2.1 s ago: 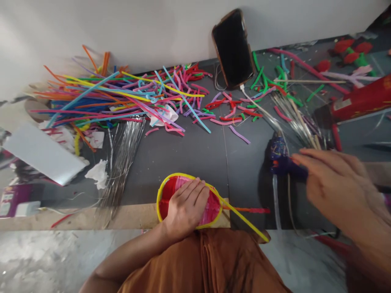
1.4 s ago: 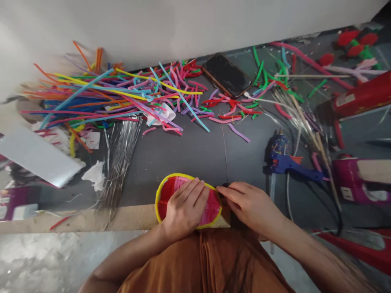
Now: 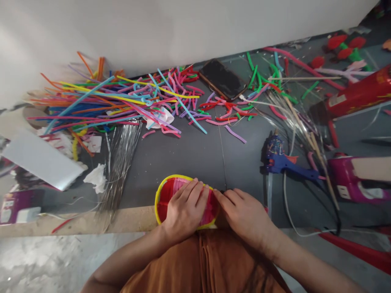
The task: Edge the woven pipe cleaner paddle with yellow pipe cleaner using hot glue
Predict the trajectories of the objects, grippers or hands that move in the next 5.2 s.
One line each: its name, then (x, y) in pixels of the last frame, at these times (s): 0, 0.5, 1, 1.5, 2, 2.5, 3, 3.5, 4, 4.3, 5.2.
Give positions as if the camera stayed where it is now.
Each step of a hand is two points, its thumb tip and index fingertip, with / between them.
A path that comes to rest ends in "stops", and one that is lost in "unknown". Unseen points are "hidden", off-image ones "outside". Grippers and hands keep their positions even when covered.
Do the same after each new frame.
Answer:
pink and red woven paddle with yellow edging: (186, 202) (185, 203) (186, 203) (187, 202) (186, 202) (185, 202) (188, 207) (187, 207) (187, 211) (185, 211) (193, 189)
left hand: (202, 197)/(208, 188) (203, 197)/(208, 188) (203, 199)/(210, 192) (203, 200)/(210, 192) (200, 198)/(207, 185) (199, 199)/(207, 191) (181, 201)/(190, 190) (180, 184)/(180, 171) (182, 187)/(182, 190) (185, 193)/(188, 188) (206, 180)/(201, 176)
right hand: (223, 202)/(215, 192) (223, 207)/(214, 196) (224, 206)/(214, 195) (224, 206)/(214, 194) (222, 208)/(214, 196) (267, 208)/(259, 199) (231, 208)/(228, 197) (219, 206)/(222, 198) (219, 210)/(215, 197) (215, 208)/(211, 208) (217, 185)/(216, 179)

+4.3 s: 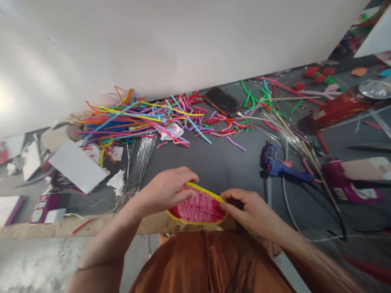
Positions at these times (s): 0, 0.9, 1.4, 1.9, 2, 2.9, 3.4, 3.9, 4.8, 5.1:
pink and red woven paddle with yellow edging: (195, 206) (202, 182) (203, 181) (205, 181) (205, 181) (206, 181) (209, 180) (207, 178) (203, 151) (210, 114)
left hand: (195, 189)/(197, 186) (212, 174)/(208, 173) (212, 173)/(209, 172) (213, 174)/(210, 174) (214, 174)/(211, 174) (215, 171)/(213, 171) (217, 175)/(217, 176) (201, 171)/(204, 173) (162, 141)/(149, 122) (183, 158)/(178, 148)
right hand: (221, 204)/(217, 206) (221, 177)/(220, 175) (226, 178)/(225, 181) (226, 175)/(224, 179) (226, 175)/(224, 178) (234, 177)/(226, 170) (229, 174)/(223, 177) (234, 173)/(228, 175) (244, 154)/(241, 157) (242, 140)/(239, 145)

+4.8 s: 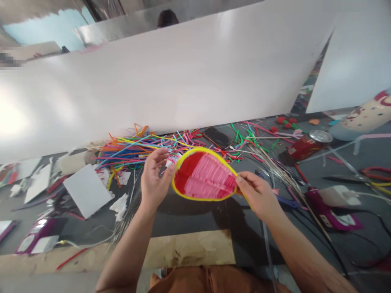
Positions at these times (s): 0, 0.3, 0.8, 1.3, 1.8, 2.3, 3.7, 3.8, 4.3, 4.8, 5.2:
pink and red woven paddle with yellow edging: (203, 175) (208, 148) (198, 165) (202, 170) (200, 169) (181, 163) (189, 166) (190, 166) (198, 165) (203, 182) (203, 184)
left hand: (174, 166)/(166, 152) (187, 181)/(183, 173) (216, 193)/(216, 187) (215, 199)/(214, 198) (209, 199)/(209, 198) (195, 191)/(194, 190) (206, 199)/(206, 196) (206, 199)/(206, 197) (212, 205)/(209, 192) (200, 219)/(201, 222) (195, 212)/(197, 214)
right hand: (234, 178)/(233, 181) (232, 167)/(231, 172) (218, 182)/(216, 185) (217, 189)/(216, 192) (227, 185)/(220, 192) (219, 207)/(217, 207) (207, 187)/(209, 191) (208, 187)/(209, 190) (213, 187)/(212, 189) (214, 199)/(215, 204) (213, 202)/(215, 206)

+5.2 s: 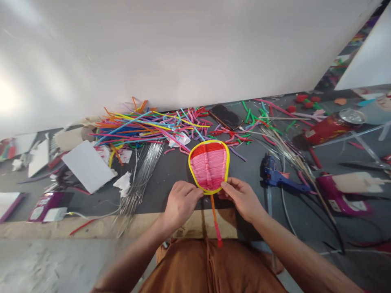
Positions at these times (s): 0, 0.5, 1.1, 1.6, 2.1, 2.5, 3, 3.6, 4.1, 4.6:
pink and red woven paddle with yellow edging: (209, 165) (207, 166) (206, 167) (212, 181) (218, 211) (217, 214) (217, 214) (215, 216) (215, 214) (217, 217)
left hand: (200, 192)/(201, 194) (198, 190)/(207, 191) (202, 192)/(210, 192) (195, 159)/(190, 158) (215, 181)/(213, 179) (212, 186)/(211, 188) (213, 187)/(213, 190) (206, 184)/(210, 180) (210, 188)/(207, 192) (210, 192)/(207, 194)
right hand: (220, 183)/(220, 187) (220, 181)/(218, 184) (220, 178)/(217, 182) (259, 167)/(251, 171) (227, 185)/(222, 188) (224, 189)/(218, 190) (222, 190)/(216, 185) (222, 189)/(215, 190) (242, 177)/(230, 175) (223, 194)/(220, 198)

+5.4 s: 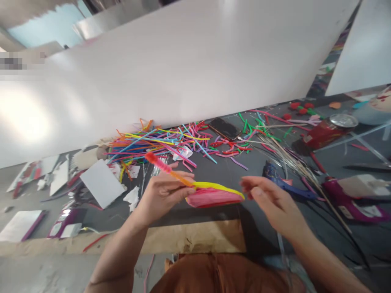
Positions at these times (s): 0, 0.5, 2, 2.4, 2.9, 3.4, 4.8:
pink and red woven paddle with yellow edging: (213, 195) (203, 198) (203, 196) (204, 196) (202, 197) (203, 197) (209, 198)
blue hot glue gun: (279, 179) (279, 179) (279, 179) (279, 179) (278, 183) (287, 186) hidden
left hand: (194, 192)/(196, 193) (202, 223)/(211, 223) (201, 229)/(208, 227) (201, 234)/(209, 228) (201, 234)/(209, 227) (202, 234)/(210, 228) (203, 237)/(214, 232)
right hand: (252, 190)/(242, 184) (250, 223)/(254, 241) (243, 227)/(238, 220) (278, 227)/(277, 228) (291, 195)/(286, 180) (292, 197)/(288, 177) (241, 184)/(230, 166)

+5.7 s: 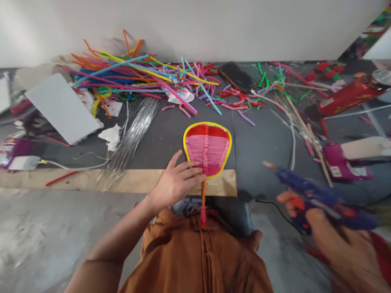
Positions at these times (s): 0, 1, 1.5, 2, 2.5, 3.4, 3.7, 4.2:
blue hot glue gun: (318, 198) (231, 207) (232, 207) (232, 206) (234, 206) (236, 206) (251, 211) (290, 150)
left hand: (195, 180)/(205, 179) (203, 176)/(206, 176) (202, 176)/(205, 176) (202, 176)/(205, 176) (201, 176)/(205, 176) (202, 176)/(205, 176) (200, 178)/(205, 178) (198, 180)/(205, 180)
right hand: (303, 202)/(289, 192) (222, 215)/(225, 198) (222, 213)/(226, 198) (222, 212)/(226, 198) (224, 212)/(228, 200) (227, 211)/(231, 198) (239, 212)/(244, 200) (288, 160)/(301, 138)

